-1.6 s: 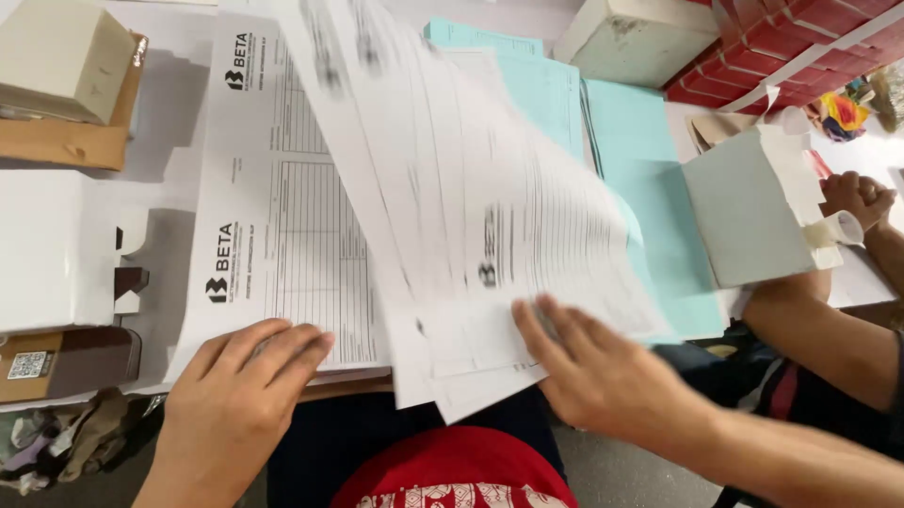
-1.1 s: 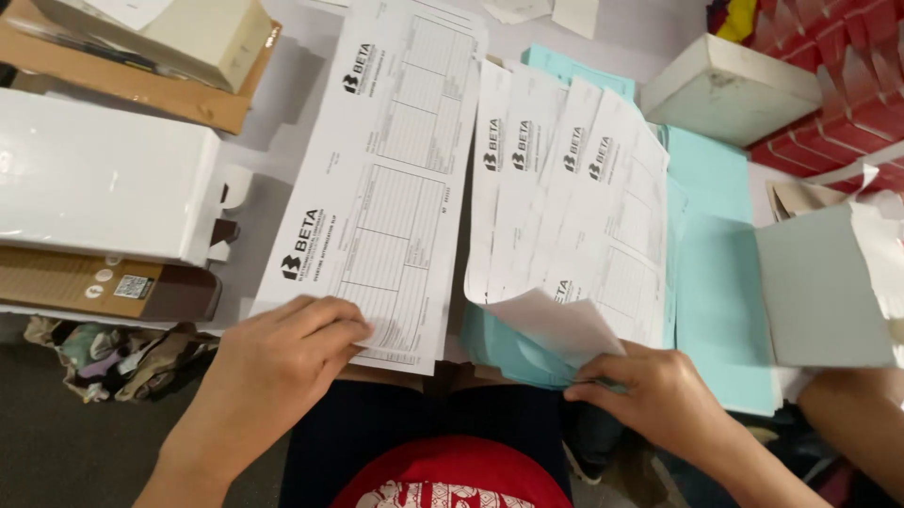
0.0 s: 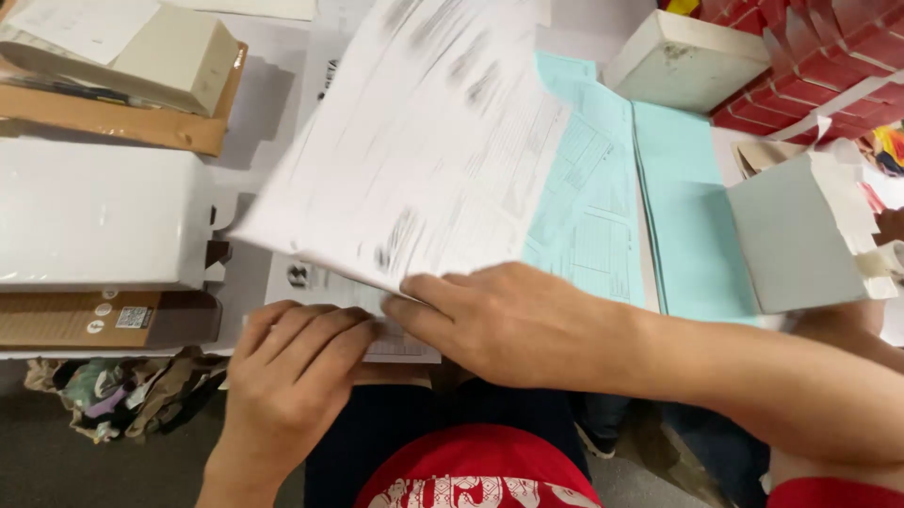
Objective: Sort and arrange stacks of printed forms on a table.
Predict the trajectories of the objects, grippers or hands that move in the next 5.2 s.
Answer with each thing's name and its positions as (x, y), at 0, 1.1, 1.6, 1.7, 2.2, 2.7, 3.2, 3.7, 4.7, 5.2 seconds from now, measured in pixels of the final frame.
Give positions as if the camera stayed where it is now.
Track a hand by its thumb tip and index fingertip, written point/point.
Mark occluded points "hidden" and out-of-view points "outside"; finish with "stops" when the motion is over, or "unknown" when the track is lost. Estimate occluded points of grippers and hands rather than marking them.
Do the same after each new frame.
bundle of white and blue forms: (424, 155) (542, 199) (546, 167) (547, 160) (552, 110) (500, 160) (518, 163) (526, 218) (544, 226) (521, 229)
left hand: (360, 339)/(368, 321) (411, 340)/(401, 312) (454, 207)/(359, 88) (431, 138)/(302, 35) (289, 108)/outside (320, 202)/(159, 75) (340, 220)/(199, 102) (342, 171)/(307, 138) (360, 234)/(343, 148) (350, 230)/(303, 120)
right hand: (430, 347)/(400, 302) (574, 357)/(582, 338) unknown

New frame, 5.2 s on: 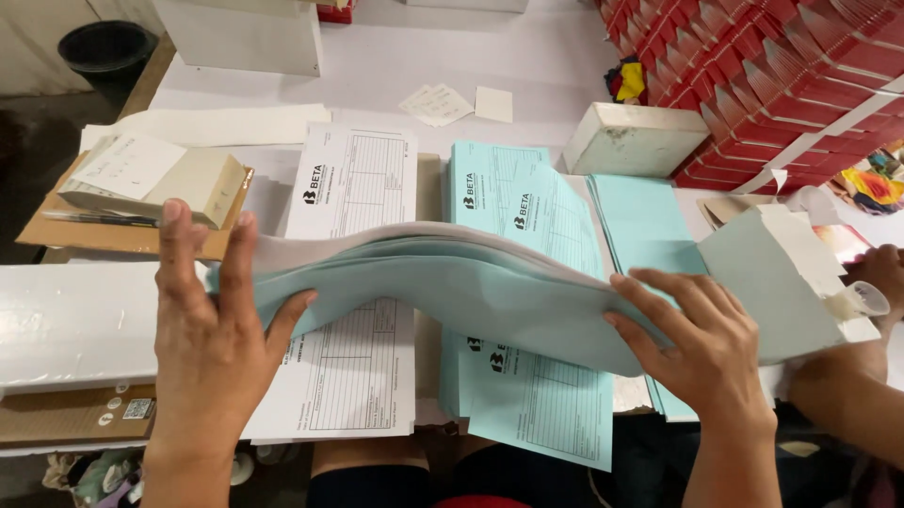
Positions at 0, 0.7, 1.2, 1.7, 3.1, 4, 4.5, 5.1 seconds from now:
bundle of white and blue forms: (452, 282) (490, 265) (496, 265) (486, 245) (474, 308) (429, 336) (413, 366) (623, 274)
left hand: (314, 298)/(257, 217) (291, 289)/(257, 249) (292, 289)/(272, 211) (281, 268)/(221, 206) (251, 333)/(183, 266) (264, 326)/(226, 287) (228, 332)/(223, 309) (463, 252)/(466, 206)
right hand: (611, 315)/(623, 280) (654, 286)/(687, 274) (653, 297)/(698, 266) (640, 296)/(660, 276) (663, 336)/(686, 283) (624, 351)/(641, 331) (595, 358)/(624, 350) (723, 383)/(746, 361)

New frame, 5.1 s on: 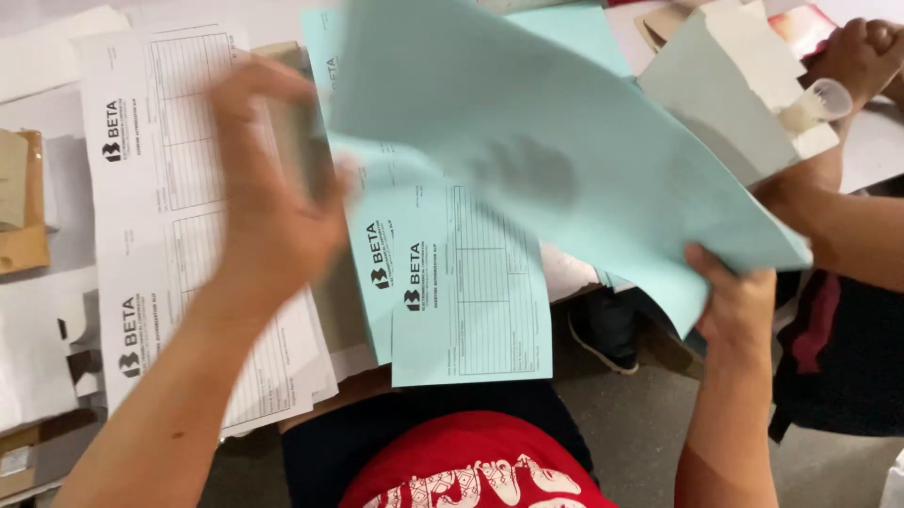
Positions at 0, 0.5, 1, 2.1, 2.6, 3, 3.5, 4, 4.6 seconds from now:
bundle of white and blue forms: (565, 141) (627, 148) (609, 154) (392, 202) stops
bundle of white and blue forms: hidden hidden hidden hidden (167, 236) (149, 228) (202, 136) (468, 174) (464, 149)
blue printed form: (466, 233) (441, 205) (424, 197) (451, 165) (451, 165) (451, 165) (451, 165) (451, 165) hidden
left hand: (332, 184)/(303, 121) (446, 312)/(443, 234) (439, 296)/(428, 216) unknown
right hand: (682, 246)/(707, 215) (685, 245)/(704, 232) (720, 282)/(757, 251) (390, 341)/(369, 335) (241, 423)/(215, 383) (223, 412)/(208, 398) (256, 224)/(214, 192) (518, 353)/(493, 329) (510, 183)/(529, 154)

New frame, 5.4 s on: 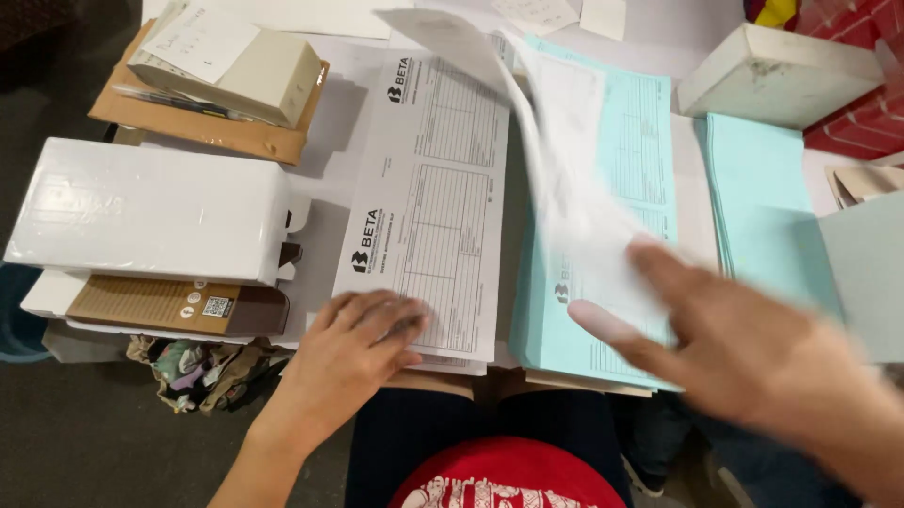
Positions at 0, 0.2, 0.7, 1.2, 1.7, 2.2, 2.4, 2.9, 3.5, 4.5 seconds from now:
bundle of white and blue forms: (565, 169) (621, 209) (636, 226) (555, 180) (583, 212) (635, 230) (635, 217) (698, 210) (795, 157) (713, 123)
left hand: (419, 359)/(422, 319) (416, 353)/(424, 334) (412, 330)/(414, 316) (405, 328)/(412, 315) (424, 360)/(423, 323) (415, 362)/(419, 342) (419, 362)/(422, 341) (400, 374)/(404, 354) (366, 400)/(371, 380) (391, 394)/(400, 375)
right hand: (705, 294)/(692, 278) (635, 386)/(645, 368) (646, 373)/(647, 359) (521, 310)/(492, 275) (652, 316)/(665, 280) (633, 395)/(645, 377) (621, 398)/(654, 382) (772, 291)/(748, 250) (903, 151)/outside (736, 260)/(704, 213)

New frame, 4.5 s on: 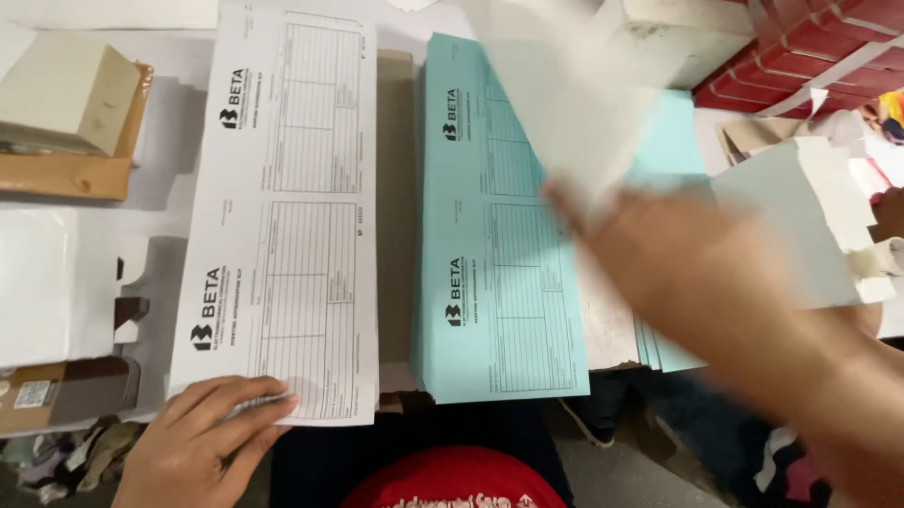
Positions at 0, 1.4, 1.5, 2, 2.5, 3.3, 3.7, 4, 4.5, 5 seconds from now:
bundle of white and blue forms: (579, 92) (512, 235) (511, 237) (507, 238) (522, 251) (704, 146) (690, 138) (530, 227) (515, 229) (514, 246)
left hand: (277, 434)/(286, 410) (421, 346)/(416, 355) (421, 345)/(417, 361) (425, 347)/(420, 362) (425, 358)/(406, 365) (412, 362)/(389, 381) (418, 358)/(393, 384) (407, 367)/(403, 366) (395, 343)/(390, 377) (405, 349)/(396, 365)
right hand: (608, 249)/(572, 200) (520, 334)/(514, 281) (515, 338)/(513, 289) (501, 368)/(499, 348) (551, 344)/(547, 299) (805, 204)/(801, 182) (733, 255)/(721, 218) (512, 386)/(514, 367) (495, 416)/(499, 400) (506, 393)/(504, 353)

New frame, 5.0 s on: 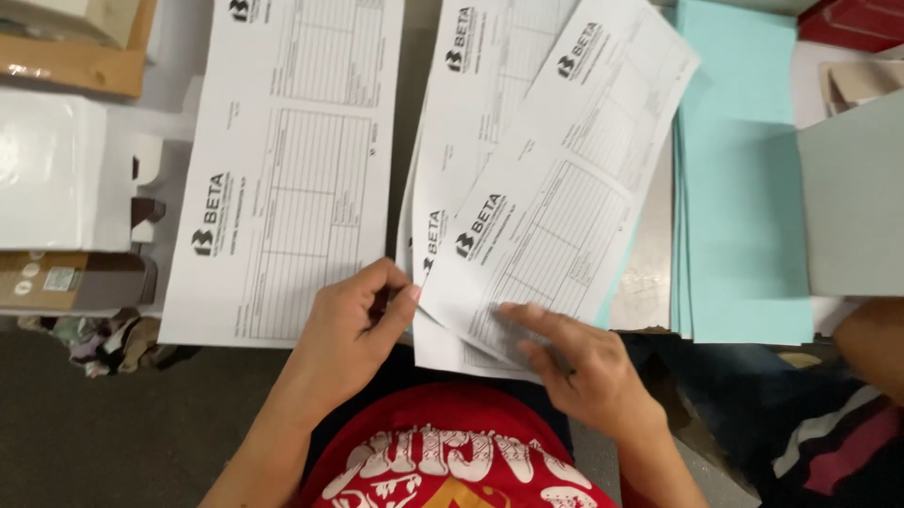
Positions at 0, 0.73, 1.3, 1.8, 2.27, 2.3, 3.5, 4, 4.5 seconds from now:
bundle of white and blue forms: (551, 190) (547, 200) (558, 204) (573, 190) (583, 206) (582, 209) (687, 196) (807, 171) (557, 225)
white printed form: (459, 134) (459, 134) (459, 134) (459, 134) (459, 134) (459, 134) (485, 182) (483, 74) hidden
left hand: (417, 292)/(407, 308) (421, 291)/(415, 309) (433, 301)/(420, 313) (428, 295)/(416, 312) (425, 295)/(412, 308) (425, 294)/(412, 308) (451, 360)/(458, 351) (392, 35)/outside outside
right hand: (521, 349)/(524, 308) (539, 335)/(548, 329) (492, 368)/(503, 322) (564, 331)/(576, 325) (651, 281)/(679, 278) (645, 281)/(661, 269) (719, 265)/(737, 261) (901, 230)/outside (508, 383)/(509, 358)

